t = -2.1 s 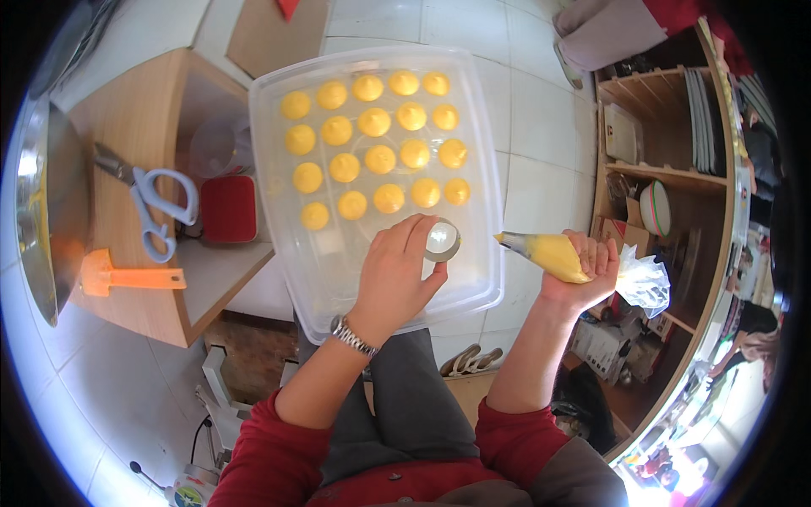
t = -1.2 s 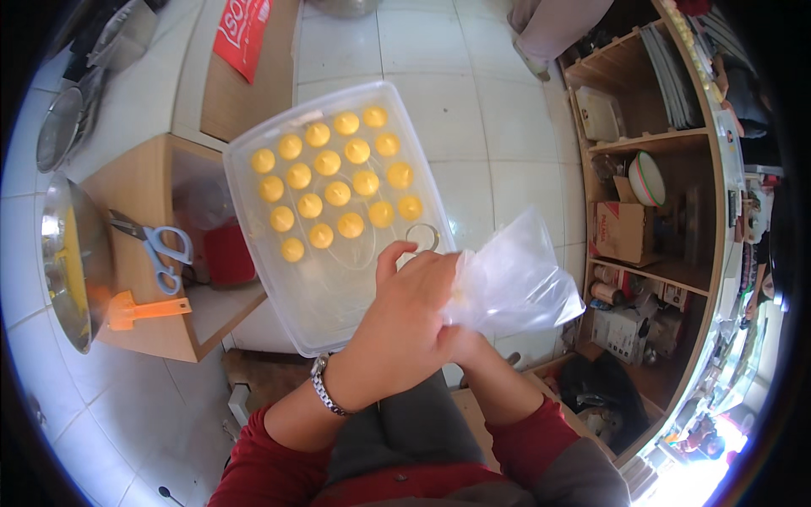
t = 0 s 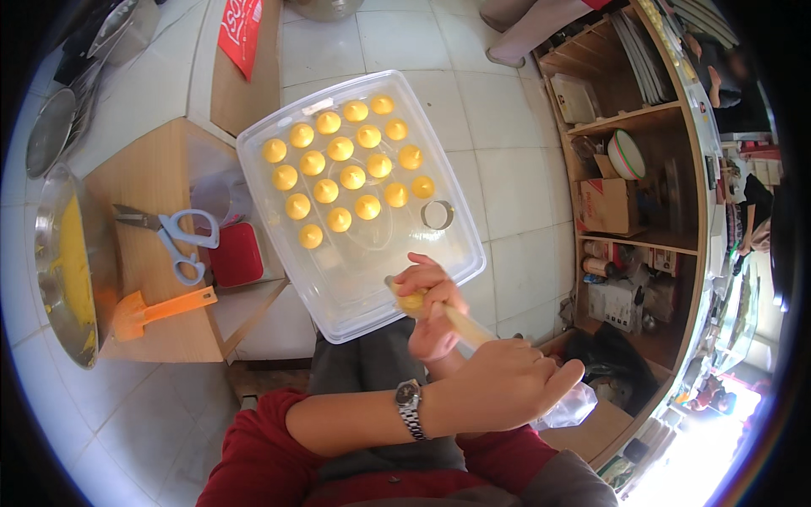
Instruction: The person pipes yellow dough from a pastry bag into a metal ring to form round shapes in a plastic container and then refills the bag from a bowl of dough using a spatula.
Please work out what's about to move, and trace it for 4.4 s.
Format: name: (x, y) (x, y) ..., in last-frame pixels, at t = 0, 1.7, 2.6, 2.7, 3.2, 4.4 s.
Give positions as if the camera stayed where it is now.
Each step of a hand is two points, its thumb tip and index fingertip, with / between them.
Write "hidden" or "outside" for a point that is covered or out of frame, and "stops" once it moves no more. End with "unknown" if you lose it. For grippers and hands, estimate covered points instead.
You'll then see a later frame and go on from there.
metal ring mold: (437, 214) (437, 214) (440, 218) (441, 218) (411, 228) (411, 226)
pastry bag with yellow dough: (471, 332) (515, 227) (533, 226) (540, 228) (538, 227) (490, 229)
left hand: (552, 395)/(566, 373) (419, 307)/(419, 297) (446, 236)/(429, 201) (447, 235)/(429, 202) (420, 244)/(397, 214) (420, 245)/(401, 215)
right hand: (434, 300)/(425, 303) (508, 187)/(485, 221) (542, 199)/(519, 225) (552, 201)/(532, 227) (559, 203)/(534, 232) (450, 191)/(445, 227)

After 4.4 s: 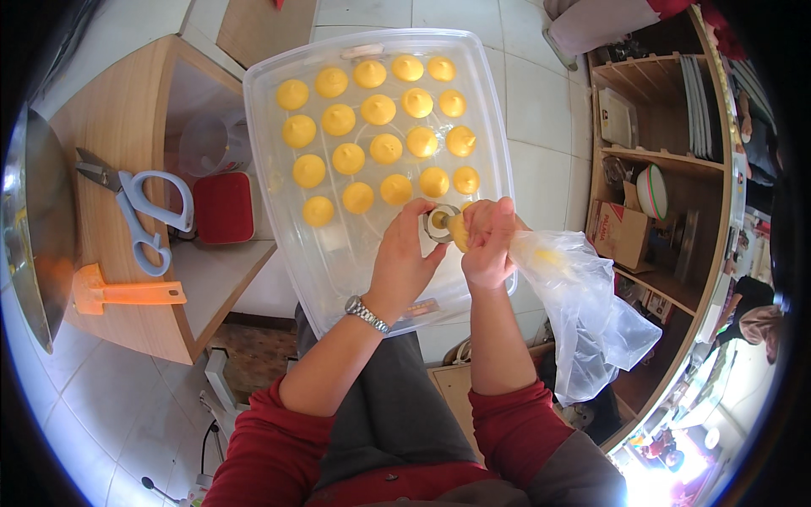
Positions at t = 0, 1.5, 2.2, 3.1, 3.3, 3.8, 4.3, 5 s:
metal ring mold: (440, 223) (426, 232) (400, 233) stops
pastry bag with yellow dough: (539, 260) (581, 223) (603, 229) (554, 317) (543, 259) (535, 251) (509, 251) (507, 247)
left hand: (444, 246)/(431, 207) (428, 256)/(409, 214) (410, 255)/(381, 214) (454, 301)/(457, 250) (434, 291)/(429, 239) (408, 255)/(390, 211) (407, 256)/(394, 218) (407, 256)/(394, 218)
right hand: (506, 201)/(486, 241) (571, 178)/(550, 209) (614, 197)/(592, 224) (527, 294)/(488, 308) (565, 249)/(502, 282) (547, 218)/(490, 254) (478, 213)/(449, 247) (471, 211)/(451, 243)

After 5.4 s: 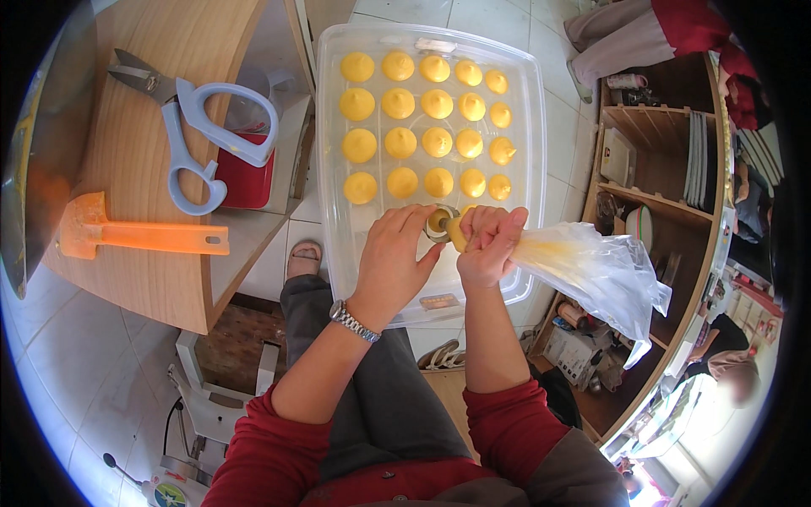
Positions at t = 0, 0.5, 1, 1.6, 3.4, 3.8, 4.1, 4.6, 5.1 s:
metal ring mold: (438, 223) (439, 224) (444, 225) (406, 236) hidden hidden hidden hidden hidden
pastry bag with yellow dough: (542, 251) (541, 250) (562, 249) (588, 274) hidden hidden hidden hidden hidden
left hand: (438, 248)/(433, 208) (437, 248)/(433, 208) (441, 250)/(438, 203) (405, 259)/(398, 214) unknown
right hand: (518, 214)/(493, 240) (520, 210)/(493, 240) (566, 214)/(532, 239) (618, 251)/(595, 276) unknown

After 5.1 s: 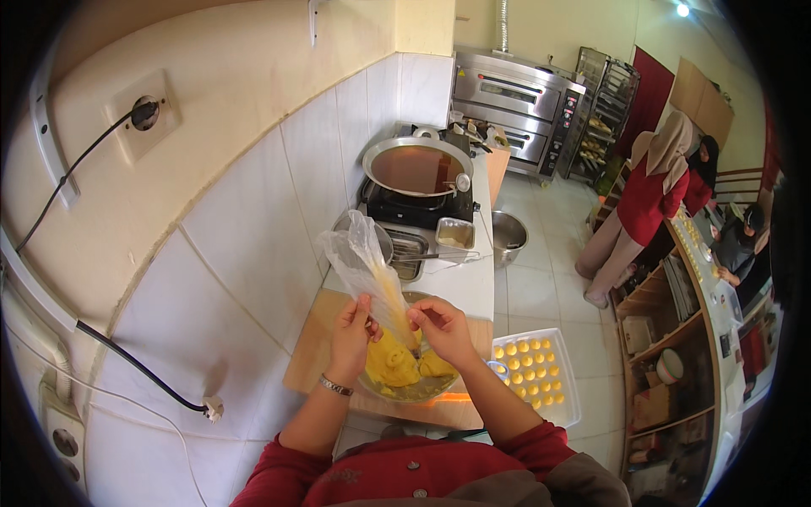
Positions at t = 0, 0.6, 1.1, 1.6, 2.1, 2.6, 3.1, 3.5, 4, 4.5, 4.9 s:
pastry bag with yellow dough: (378, 281) (391, 294) (404, 274) (433, 285) (443, 289) (493, 270) (463, 297) (444, 300) (397, 300) (382, 313) (380, 319)
clear outer piping bag with metal nozzle: hidden hidden (394, 309) (400, 331) (382, 334) (318, 341) (313, 354) stops
left hand: (365, 300)/(378, 304) (375, 318)/(385, 309) (365, 322)/(377, 309) (420, 335)/(422, 315) (406, 346)/(401, 311) (342, 351)/(328, 323) (369, 380)/(371, 373) (494, 460)/(476, 447) (396, 320)/(379, 305) (373, 314)/(383, 304) (369, 319)/(374, 317)
right hand: (410, 318)/(410, 311) (414, 307)/(408, 306) (433, 303)/(419, 300) (410, 311)/(402, 310) (424, 335)/(416, 322) (487, 264)/(472, 272) (446, 300)/(441, 310) (425, 309)/(426, 305) (395, 331)/(409, 330) (398, 316)/(397, 310) (416, 305)/(411, 310)

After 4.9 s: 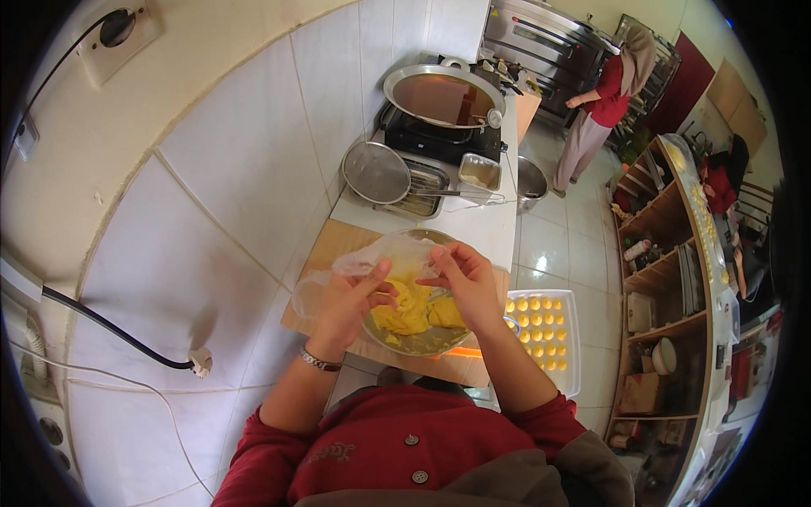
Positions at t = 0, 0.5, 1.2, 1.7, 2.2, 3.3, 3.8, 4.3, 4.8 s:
pastry bag with yellow dough: (395, 264) (413, 274) (407, 279) (412, 298) (409, 301) (354, 276) (356, 295) (356, 293) (347, 251)
orange spatula: (463, 352) (463, 352) (463, 352) (463, 352) (463, 352) (463, 357) (451, 331) (438, 301) (426, 292)
left hand: (382, 263)/(387, 260) (392, 296)/(400, 293) (407, 303)/(413, 287) (405, 293)/(421, 274) (425, 306)/(430, 276) (388, 291)/(386, 261) (380, 294)/(392, 281) (368, 284)/(382, 273) (348, 249)/(364, 226)
right hand: (439, 251)/(432, 255) (450, 251)/(435, 255) (435, 260)/(421, 254) (417, 290)/(409, 277) (413, 286)/(409, 287) (490, 369)/(490, 359) (485, 303)/(489, 300) (456, 305)/(463, 304) (456, 300)/(461, 301)

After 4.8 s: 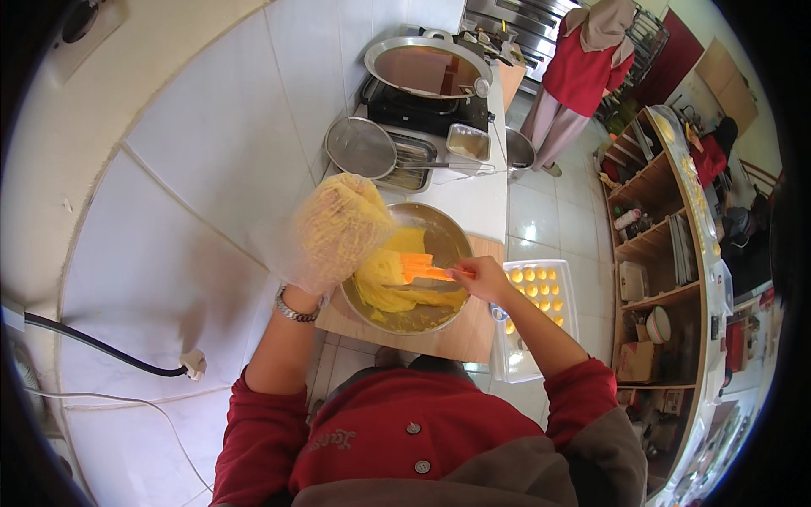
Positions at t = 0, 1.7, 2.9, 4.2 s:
pastry bag with yellow dough: (336, 231) (348, 260) (379, 205) (342, 270)
orange spatula: (422, 269) (461, 227) (483, 254) (452, 258)
left hand: (338, 229)/(353, 203) (342, 236)/(359, 220) (413, 212)/(393, 170) (333, 260)/(347, 239)
right hand: (452, 274)/(457, 276) (497, 237)/(499, 237) (509, 255)/(513, 261) (487, 256)/(492, 255)

